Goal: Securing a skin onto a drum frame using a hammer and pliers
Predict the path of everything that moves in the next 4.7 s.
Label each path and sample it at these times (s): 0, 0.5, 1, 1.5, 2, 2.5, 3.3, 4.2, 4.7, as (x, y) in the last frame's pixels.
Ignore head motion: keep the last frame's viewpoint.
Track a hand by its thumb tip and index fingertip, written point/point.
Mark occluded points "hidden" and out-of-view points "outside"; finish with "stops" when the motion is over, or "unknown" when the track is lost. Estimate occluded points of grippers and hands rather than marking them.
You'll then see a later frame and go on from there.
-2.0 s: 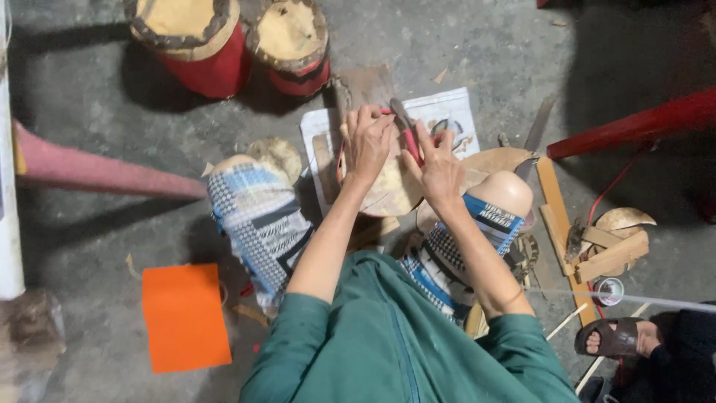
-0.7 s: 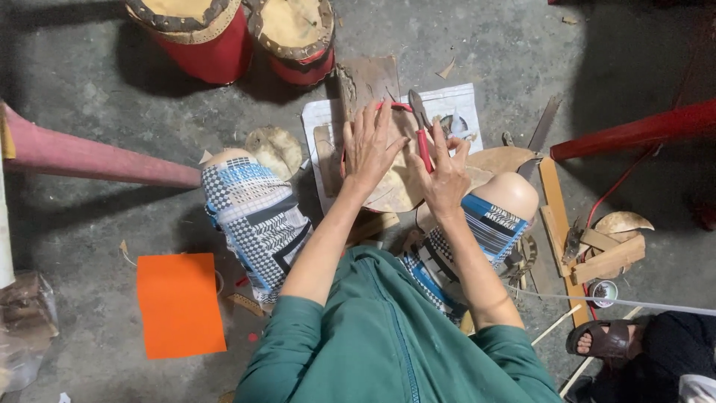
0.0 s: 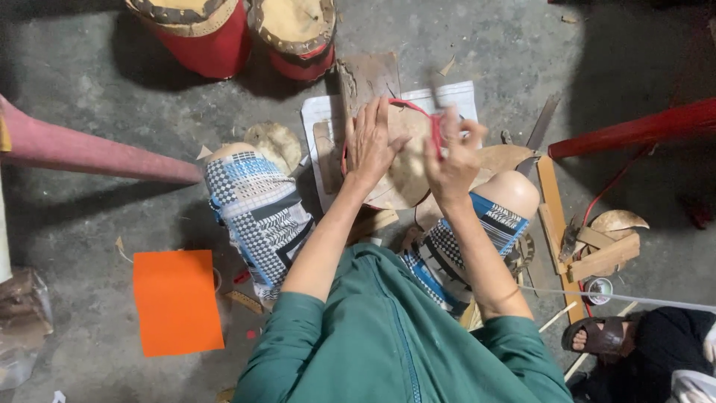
red-handled pliers: (436, 114) (424, 117) (464, 101) (416, 116) (440, 111) (417, 112) (477, 146) (472, 155) (466, 166)
left hand: (410, 138)/(386, 97) (409, 141)/(387, 98) (411, 141)/(389, 95) (412, 137)/(388, 94) (408, 137)/(388, 95) (411, 138)/(388, 93) (372, 138)/(350, 108) (385, 187)/(346, 151) (386, 184)/(347, 147)
right hand: (422, 138)/(449, 106) (418, 137)/(434, 108) (434, 130)/(454, 104) (417, 135)/(431, 104) (431, 128)/(451, 95) (412, 140)/(425, 108) (448, 158)/(463, 149) (440, 162)/(458, 155) (433, 174)/(452, 167)

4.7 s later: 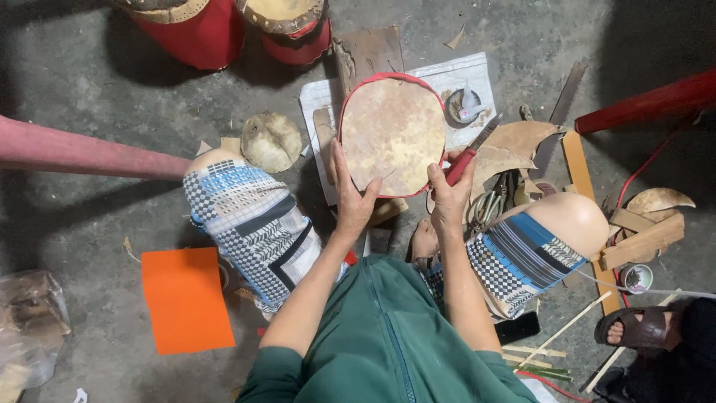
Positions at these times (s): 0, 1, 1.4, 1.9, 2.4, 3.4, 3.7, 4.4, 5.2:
red-handled pliers: (469, 152) (485, 164) (484, 164) (486, 162) (487, 163) (459, 125) (412, 100) (415, 90) (422, 92)
left hand: (384, 177)/(339, 142) (393, 184)/(381, 163) (392, 182)/(381, 164) (400, 187)/(382, 164) (392, 181)/(382, 162) (402, 185)/(398, 164) stops
right hand: (434, 163)/(454, 154) (460, 169)/(463, 162) (459, 169)/(463, 162) (459, 167)/(463, 162) (461, 167)/(466, 162) (428, 148)/(470, 119) (400, 123)/(426, 84) (412, 112)/(421, 77) (419, 104)/(430, 73)

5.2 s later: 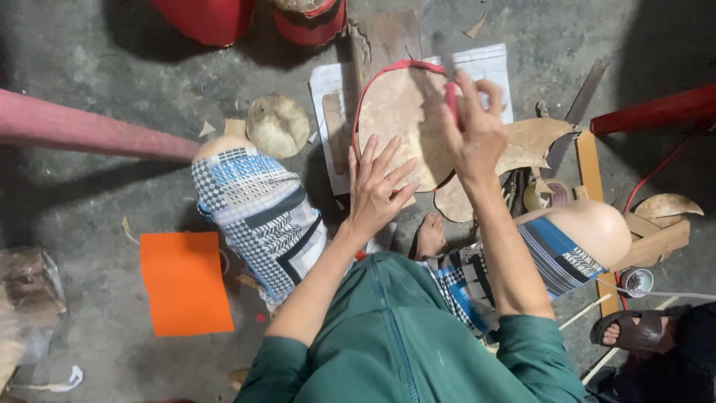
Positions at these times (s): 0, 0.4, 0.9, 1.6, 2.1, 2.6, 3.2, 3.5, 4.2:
red-handled pliers: (452, 87) (468, 80) (520, 100) (476, 105) (444, 91) (440, 88) (460, 78) (448, 87) (471, 185)
round pale drum skin: (409, 130) (409, 130) (409, 130) (409, 130) (409, 130) (409, 130) (409, 130) (409, 130) (426, 124)
left hand: (417, 183)/(417, 161) (416, 181)/(417, 159) (420, 182)/(415, 156) (424, 112)/(421, 75) (425, 118)/(412, 67) (418, 121)/(400, 60) (414, 123)/(396, 60) (417, 123)/(400, 59) (419, 197)/(434, 153)
right hand: (447, 100)/(464, 67) (460, 99)/(475, 68) (512, 107)/(511, 105) (457, 136)/(472, 110) (437, 112)/(453, 82) (445, 105)/(453, 74) (451, 96)/(462, 66) (451, 105)/(461, 75) (470, 178)/(485, 181)

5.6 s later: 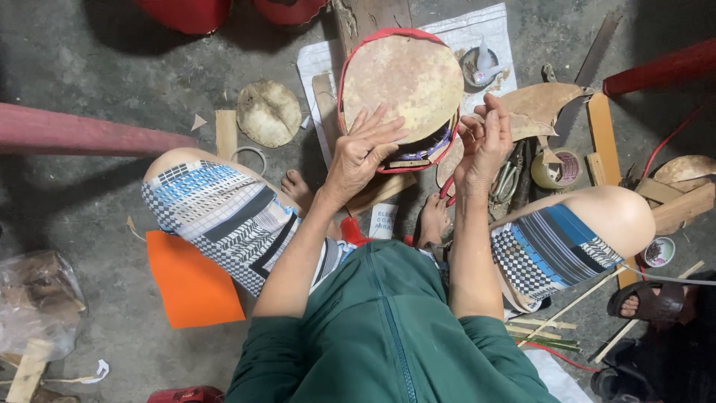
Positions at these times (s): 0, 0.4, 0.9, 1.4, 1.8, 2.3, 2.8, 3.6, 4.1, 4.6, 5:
small metal nail: hidden hidden hidden hidden hidden hidden hidden hidden hidden (507, 128) (473, 139)
left hand: (399, 147)/(408, 132) (408, 160)/(410, 141) (411, 174)/(412, 149) (415, 170)/(417, 144) (417, 168)/(420, 145) (414, 167)/(417, 144) (414, 164)/(414, 145) (415, 170)/(417, 145) (412, 161)/(415, 145) (410, 162)/(411, 141) (416, 171)/(411, 146)
right hand: (496, 111)/(491, 96) (492, 112)/(488, 99) (418, 141)/(471, 93) (427, 135)/(459, 100) (496, 110)/(487, 100) (473, 73)/(474, 69) (473, 83)/(480, 78) (491, 46)/(494, 47) (524, 61)/(527, 54) (506, 128)/(513, 120) (487, 134)/(494, 129)

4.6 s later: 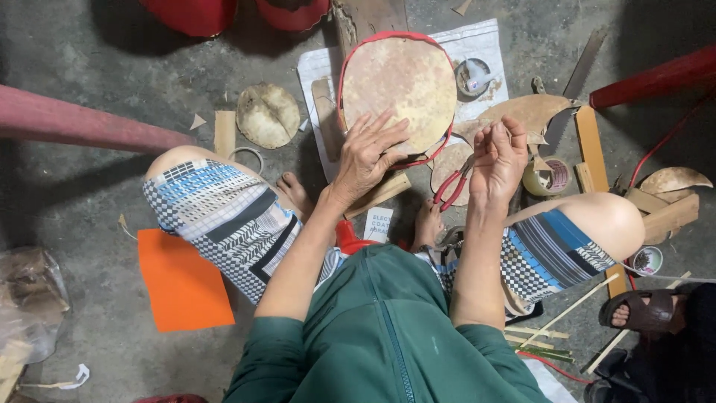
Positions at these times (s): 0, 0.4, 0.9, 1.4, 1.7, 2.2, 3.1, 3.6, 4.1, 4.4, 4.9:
small metal nail: (502, 127) (470, 135) (424, 146) (426, 146) (444, 137) (406, 155) (400, 162) (437, 149) (435, 152) (425, 155) (402, 159)
left hand: (408, 155)/(409, 135) (414, 165)/(409, 140) (408, 167)/(412, 139) (404, 157)/(408, 143) (404, 157)/(408, 145) (406, 162)/(408, 143) (401, 167)/(407, 143) (394, 160)/(395, 148) stops
right hand: (501, 126)/(508, 119) (484, 130)/(490, 125) (425, 147)/(431, 142) (430, 144)/(437, 141) (447, 139)/(453, 138) (407, 153)/(408, 154) (407, 152)/(406, 159) (444, 148)/(445, 150) (439, 152)/(445, 152) (428, 152)/(433, 152) (407, 153)/(408, 156)

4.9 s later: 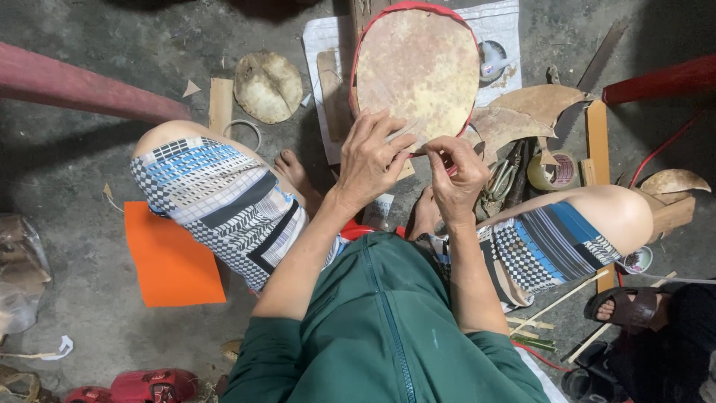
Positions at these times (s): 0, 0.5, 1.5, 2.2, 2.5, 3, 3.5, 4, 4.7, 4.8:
red-handled pliers: (450, 168) (450, 168) (450, 168) (463, 165) (466, 165) (469, 164) (498, 144) (439, 171) (451, 170) (453, 177)
left hand: (408, 151)/(413, 138) (407, 145)/(415, 140) (416, 154)/(417, 148) (419, 155)/(420, 154) (420, 155)/(419, 156) (421, 152)/(420, 151) (420, 155)/(418, 153) (418, 150)/(414, 149) stops
right hand: (425, 145)/(425, 148) (424, 142)/(422, 149) (421, 149)/(418, 149) (435, 158)/(423, 151) (459, 155)/(456, 143) (450, 168)/(478, 170) (475, 147)/(486, 144) (425, 184)/(455, 150) (423, 180)/(467, 147) (421, 182)/(463, 152)

